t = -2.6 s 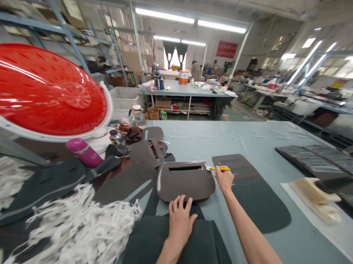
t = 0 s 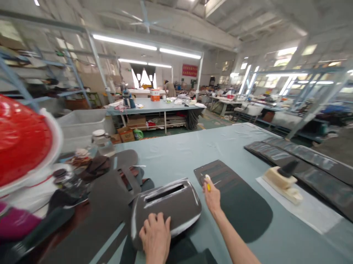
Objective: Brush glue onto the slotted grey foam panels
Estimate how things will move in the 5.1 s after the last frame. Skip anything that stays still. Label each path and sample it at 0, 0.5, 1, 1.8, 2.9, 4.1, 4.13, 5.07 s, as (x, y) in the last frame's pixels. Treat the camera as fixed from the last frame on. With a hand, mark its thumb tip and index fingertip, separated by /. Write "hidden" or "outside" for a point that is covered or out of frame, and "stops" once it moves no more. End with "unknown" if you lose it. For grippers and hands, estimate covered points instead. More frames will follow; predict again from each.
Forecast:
yellow-handled glue brush: (208, 184) (227, 212) (258, 260) (307, 257) (265, 185) stops
slotted grey foam panel: (168, 210) hidden hidden outside (259, 210) (259, 209) (259, 209) (262, 209)

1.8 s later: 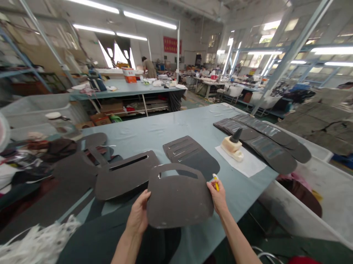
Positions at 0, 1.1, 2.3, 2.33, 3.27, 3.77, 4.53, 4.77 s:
yellow-handled glue brush: (216, 183) (217, 150) (216, 150) (216, 150) (216, 150) (215, 149) (183, 184) (182, 183)
slotted grey foam panel: (179, 197) (202, 168) (203, 166) (202, 167) (204, 165) (205, 164) (207, 159) (207, 159)
dark green fabric piece: (105, 241) (105, 241) (105, 241) (105, 241) (105, 241) (105, 241) (135, 236) (151, 227)
left hand: (153, 194)/(153, 188) (188, 173)/(184, 176) (184, 175)/(183, 178) (184, 175)/(183, 178) (184, 175)/(183, 178) (185, 175)/(184, 177) (171, 201)/(171, 202) (146, 219)/(134, 222)
right hand: (209, 183)/(213, 184) (214, 154)/(214, 152) (214, 154)/(213, 152) (214, 154)/(213, 152) (214, 154)/(212, 153) (214, 154)/(212, 153) (181, 193)/(181, 189) (179, 193)/(180, 190)

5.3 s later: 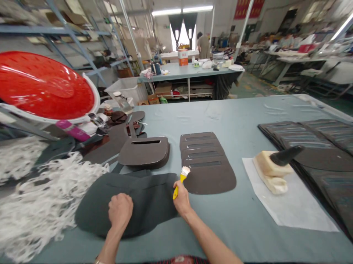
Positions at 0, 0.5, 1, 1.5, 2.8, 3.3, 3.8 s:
yellow-handled glue brush: (180, 183) (241, 179) (247, 180) (213, 165) (155, 134) hidden hidden
dark green fabric piece: (149, 202) (209, 194) (212, 190) (145, 162) stops
left hand: (127, 195)/(125, 198) (183, 183)/(182, 181) (186, 181)/(185, 178) (156, 171)/(155, 169) unknown
right hand: (178, 197)/(174, 189) (239, 188)/(233, 181) (241, 186)/(239, 182) (213, 164)/(213, 162) (153, 132)/(154, 136) unknown

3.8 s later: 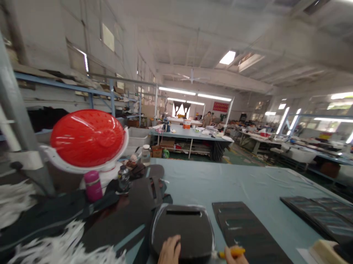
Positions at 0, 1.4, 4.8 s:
slotted grey foam panel: (183, 231) (183, 231) outside

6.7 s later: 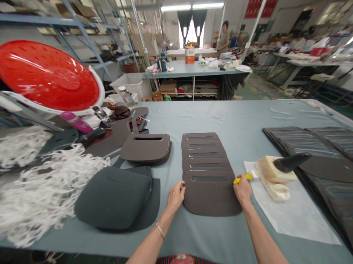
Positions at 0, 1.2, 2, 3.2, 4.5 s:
yellow-handled glue brush: (245, 177) (243, 176) (244, 177) (208, 180) (208, 188)
slotted grey foam panel: (212, 193) (211, 194) (211, 194) (210, 180) (210, 180)
dark green fabric piece: (113, 197) (113, 197) (113, 197) (107, 201) (177, 210)
left hand: (183, 188)/(185, 184) (184, 189)/(185, 185) (184, 189)/(184, 185) (137, 196)/(140, 194) (161, 198)/(156, 191)
right hand: (238, 181)/(239, 177) (239, 181)/(238, 176) (239, 181)/(239, 177) (186, 188)/(189, 185) (205, 200)/(202, 193)

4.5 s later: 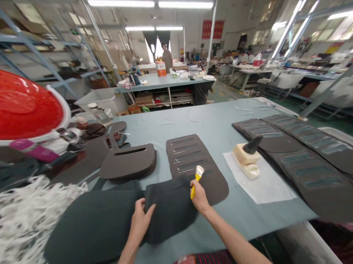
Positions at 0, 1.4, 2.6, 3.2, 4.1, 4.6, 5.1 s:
yellow-handled glue brush: (196, 182) (226, 170) (228, 168) (226, 168) (228, 169) (225, 169) (223, 169)
dark green fabric piece: (170, 208) (207, 203) (205, 200) (206, 202) (207, 205) stops
left hand: (153, 204)/(147, 199) (182, 194)/(182, 188) stops
right hand: (195, 193)/(191, 188) (222, 176)/(221, 173) (222, 171)/(222, 170) (223, 172)/(222, 168) (227, 174)/(224, 171) (223, 173)/(221, 170) (221, 173)/(218, 171)

